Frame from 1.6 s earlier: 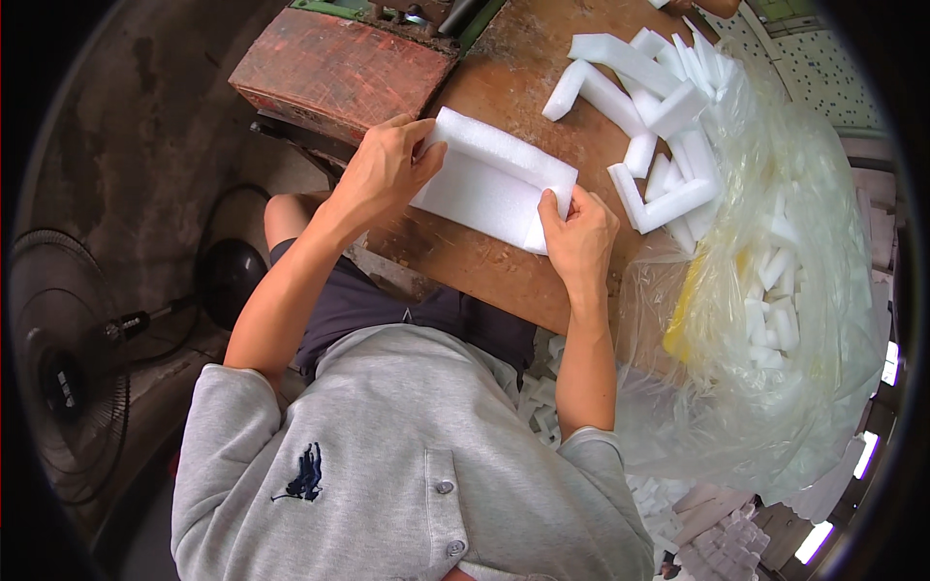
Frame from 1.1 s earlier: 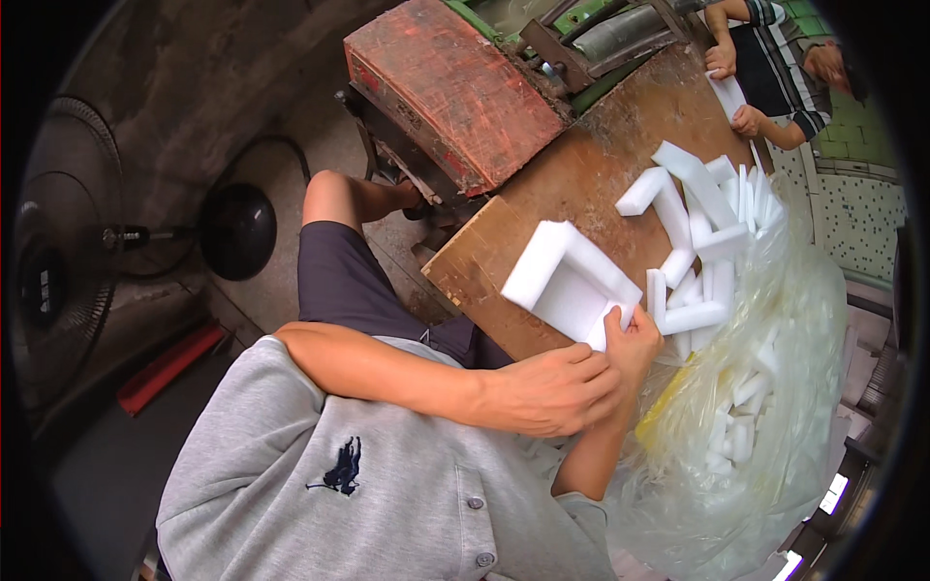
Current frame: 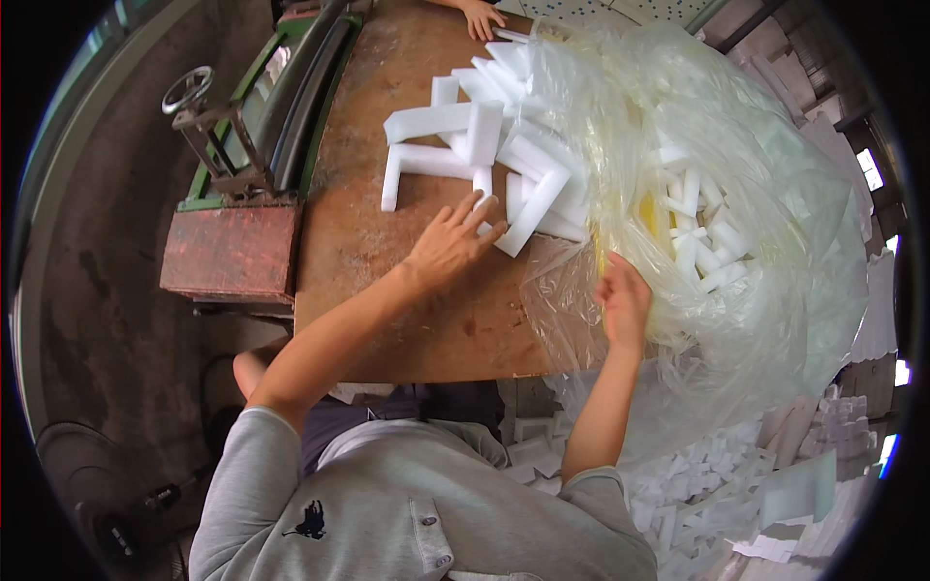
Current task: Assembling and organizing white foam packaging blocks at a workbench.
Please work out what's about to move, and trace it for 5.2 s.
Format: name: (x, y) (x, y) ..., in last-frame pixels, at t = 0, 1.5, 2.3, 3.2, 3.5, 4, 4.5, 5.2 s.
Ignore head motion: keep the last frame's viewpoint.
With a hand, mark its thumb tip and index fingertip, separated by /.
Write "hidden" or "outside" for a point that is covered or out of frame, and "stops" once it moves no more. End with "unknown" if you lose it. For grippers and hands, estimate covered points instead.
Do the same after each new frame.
U-shaped white foam piece: (538, 200) (176, 224) (237, 139) (388, 213) (378, 226) (381, 229) (382, 235) (401, 241)
flat white foam sheet: hidden (382, 266) (384, 271) (384, 271) (375, 278) (370, 282) (373, 280) (394, 280)
left hand: (473, 243)/(495, 216) (149, 269)/(137, 259) (206, 149)/(203, 147) (307, 236)/(290, 217) (329, 238)/(316, 226) (332, 244)/(321, 231) (331, 251)/(324, 234) (379, 278)/(370, 219)
right hand: (615, 267)/(605, 255) (416, 305)/(403, 289) (322, 154)/(332, 153) (438, 228)/(454, 231) (428, 236)/(447, 243) (428, 238)/(445, 245) (428, 249)/(444, 258) (426, 253)/(441, 260)

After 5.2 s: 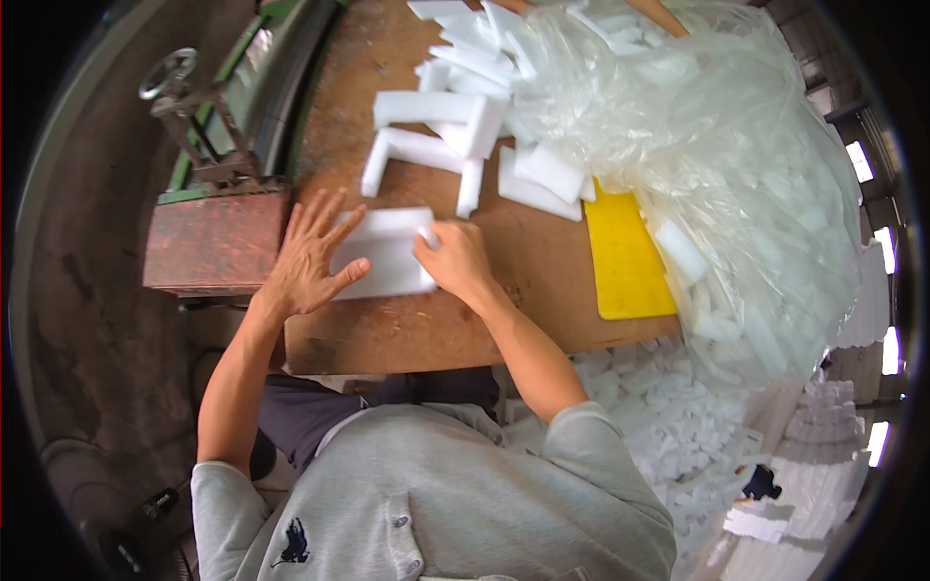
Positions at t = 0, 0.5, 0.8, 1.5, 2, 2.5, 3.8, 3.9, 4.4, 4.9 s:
flat white foam sheet: (385, 266) (793, 407) hidden hidden hidden hidden hidden hidden hidden hidden
U-shaped white foam piece: (426, 151) (424, 148) (414, 220) (309, 202) (121, 176) (179, 130) (377, 225) (366, 236) (365, 242) (367, 247)
flat white foam sheet: (548, 171) (548, 171) (536, 175) (401, 286) (367, 287) stops
left hand: (368, 264)/(356, 202) (386, 169)/(369, 140) (350, 232)/(346, 195) (255, 250)/(241, 222) (100, 220)/(94, 213) (157, 150)/(153, 147) (309, 249)/(293, 225) (311, 254)/(295, 229) (310, 257)/(296, 233) (312, 262)/(299, 237)
right hand: (416, 235)/(430, 242) (643, 286)/(616, 272) (547, 179)/(575, 177) (454, 281)/(445, 253) (390, 208)/(375, 176) (340, 169)/(337, 144) (423, 255)/(432, 250) (422, 260)/(430, 253) (418, 265)/(430, 262) (419, 270)/(438, 273)

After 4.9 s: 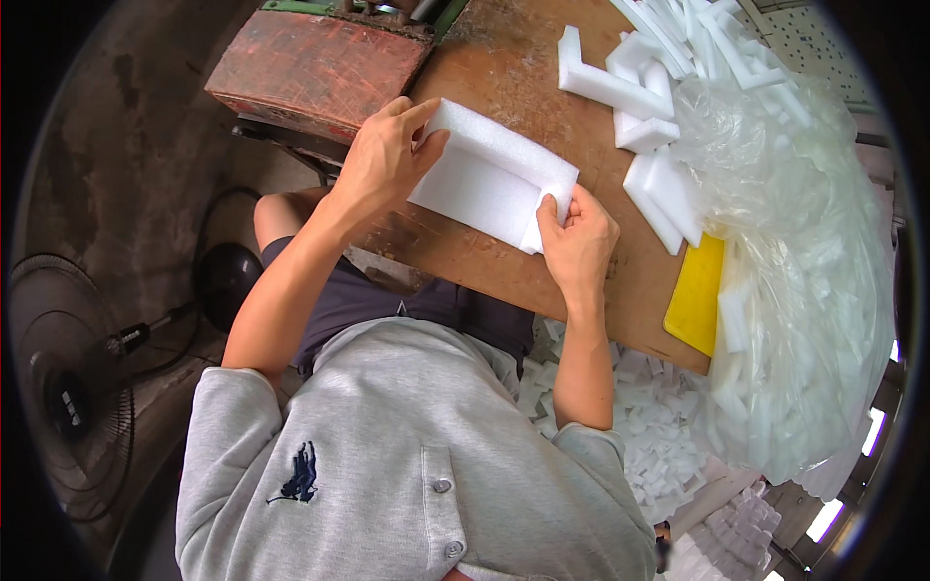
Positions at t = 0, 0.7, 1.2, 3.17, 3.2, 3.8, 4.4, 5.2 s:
flat white foam sheet: (480, 195) (484, 212) (742, 452) hidden hidden hidden hidden hidden
U-shaped white foam piece: (615, 90) (615, 90) (615, 90) outside outside outside (520, 95) (516, 111)
flat white foam sheet: (676, 195) (676, 195) (676, 195) (479, 150) (479, 151) (492, 154) (492, 154) (485, 161)
left hand: (438, 133)/(435, 101) (489, 242)/(530, 152) (541, 105)/(577, 61) outside outside outside (434, 35)/(425, 27) (459, 96)/(437, 90)
right hand: (544, 197)/(561, 211) (533, 199)/(544, 201) (708, 413)/(725, 391) (513, 153)/(524, 136) (512, 144)/(521, 128) outside/(489, 6) (572, 140)/(585, 149) (560, 156)/(575, 164)

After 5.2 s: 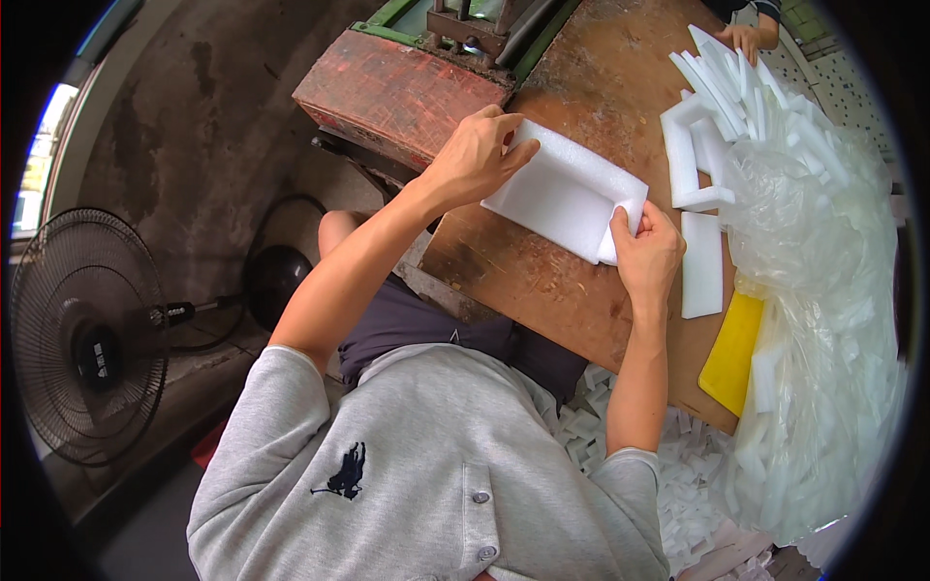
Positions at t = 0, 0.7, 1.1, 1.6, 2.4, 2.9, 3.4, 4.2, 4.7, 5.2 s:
U-shaped white foam piece: (581, 163) (574, 167) (573, 168) (605, 205) hidden hidden hidden hidden hidden hidden
flat white foam sheet: (552, 208) (550, 203) (558, 208) (591, 244) (757, 580) hidden hidden hidden hidden hidden
U-shaped white foam piece: (679, 155) (679, 155) (679, 155) (679, 155) (676, 145) (611, 201) (580, 250) (345, 3) outside (526, 24)
flat white foam sheet: (702, 264) (702, 264) (702, 264) (702, 264) (702, 264) (690, 256) (613, 215) (557, 189) (561, 199) (561, 199)
left hand: (533, 144)/(512, 135) (523, 148)/(515, 128) (523, 148)/(504, 124) (624, 295)/(654, 235) (670, 225)/(705, 202) (590, 211)/(593, 136) (530, 228)/(552, 177) (292, 13)/(278, 6) outside outside
right hand: (618, 209)/(631, 218) (607, 209)/(624, 228) (609, 207)/(624, 222) (642, 239)/(653, 250) (708, 365)/(710, 351) (664, 286)/(692, 266) (604, 261)/(620, 222) (565, 242)/(576, 192) (588, 157)/(602, 130) (544, 41)/(564, 62)

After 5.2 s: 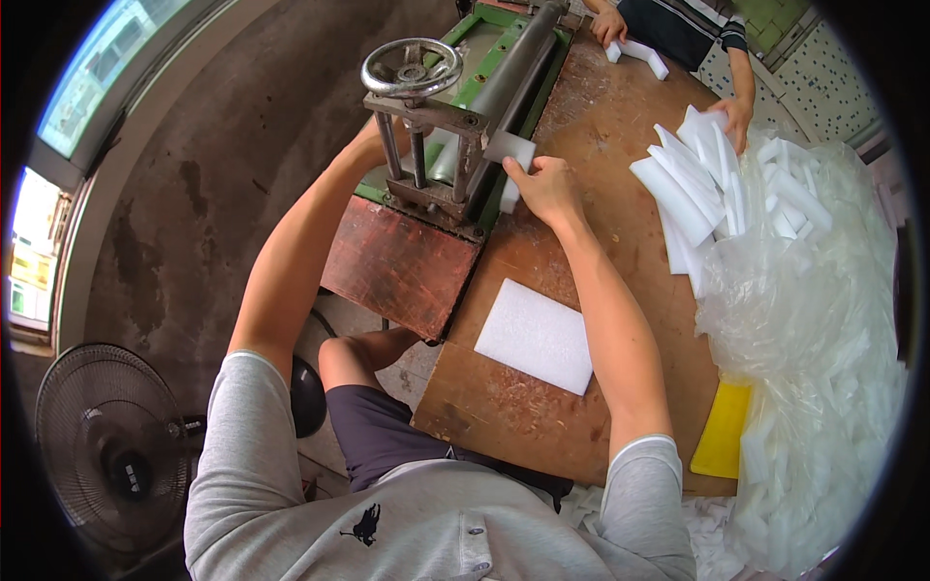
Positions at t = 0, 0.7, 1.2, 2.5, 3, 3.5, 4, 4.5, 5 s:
U-shaped white foam piece: (487, 142) (567, 302) (564, 301) (576, 337) (565, 341) (584, 345) hidden hidden hidden
flat white foam sheet: (535, 336) (544, 340) (538, 338) (563, 387) (552, 392) (572, 413) hidden hidden hidden
large clear plastic bag of foam: (806, 341) (806, 341) (806, 341) (806, 341) (806, 341) (806, 341) (806, 341) (820, 373) (825, 388)
left hand: (422, 128)/(422, 122) (514, 283)/(501, 255) (508, 276)/(503, 249) (549, 357)/(559, 302) (547, 372)/(567, 311) (555, 379)/(565, 303) (591, 369)/(604, 328) (596, 367)/(607, 332) (657, 388)/(690, 349)
right hand: (505, 165)/(528, 183) (604, 339)/(612, 344) (600, 332)/(612, 349) (598, 337)/(635, 309) (556, 338)/(571, 296) (594, 363)/(608, 334) (763, 561)/(786, 529) (756, 397)/(763, 374) (728, 434)/(753, 414)

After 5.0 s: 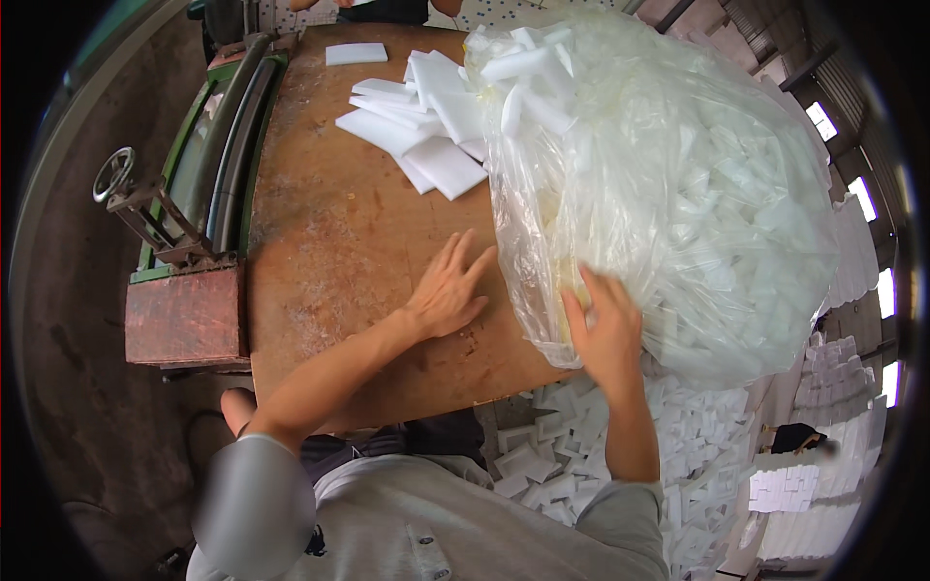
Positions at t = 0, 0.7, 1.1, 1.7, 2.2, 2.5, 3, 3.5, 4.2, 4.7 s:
large clear plastic bag of foam: (668, 196) (674, 187) (682, 206) (688, 202) (679, 192) (676, 191) (686, 199) (691, 190) (695, 198) (675, 186)
U-shaped white foam piece: hidden (567, 144) (567, 144) (567, 144) (567, 144) (567, 144) (538, 185) (484, 253) stops
bunch of white foam pieces: hidden (593, 103) (593, 103) (593, 103) (593, 103) (598, 111) (585, 115) (560, 99) (575, 131) (559, 142)
left hand: (481, 298)/(487, 246) (588, 289)/(613, 263) (565, 315)/(582, 289) (576, 318)/(586, 293) (574, 318)/(582, 293) (570, 318)/(577, 294) (574, 320)/(580, 293) (570, 319)/(576, 292) (568, 325)/(574, 294) (569, 330)/(575, 298)
right hand: (564, 293)/(580, 260) (683, 243)/(711, 228) (670, 167)/(691, 169) (658, 190)/(655, 195) (708, 220)/(705, 220) (692, 195)/(688, 193) (639, 184)/(635, 177) (612, 140)/(599, 132) (622, 182)/(596, 164) (609, 193)/(592, 180)

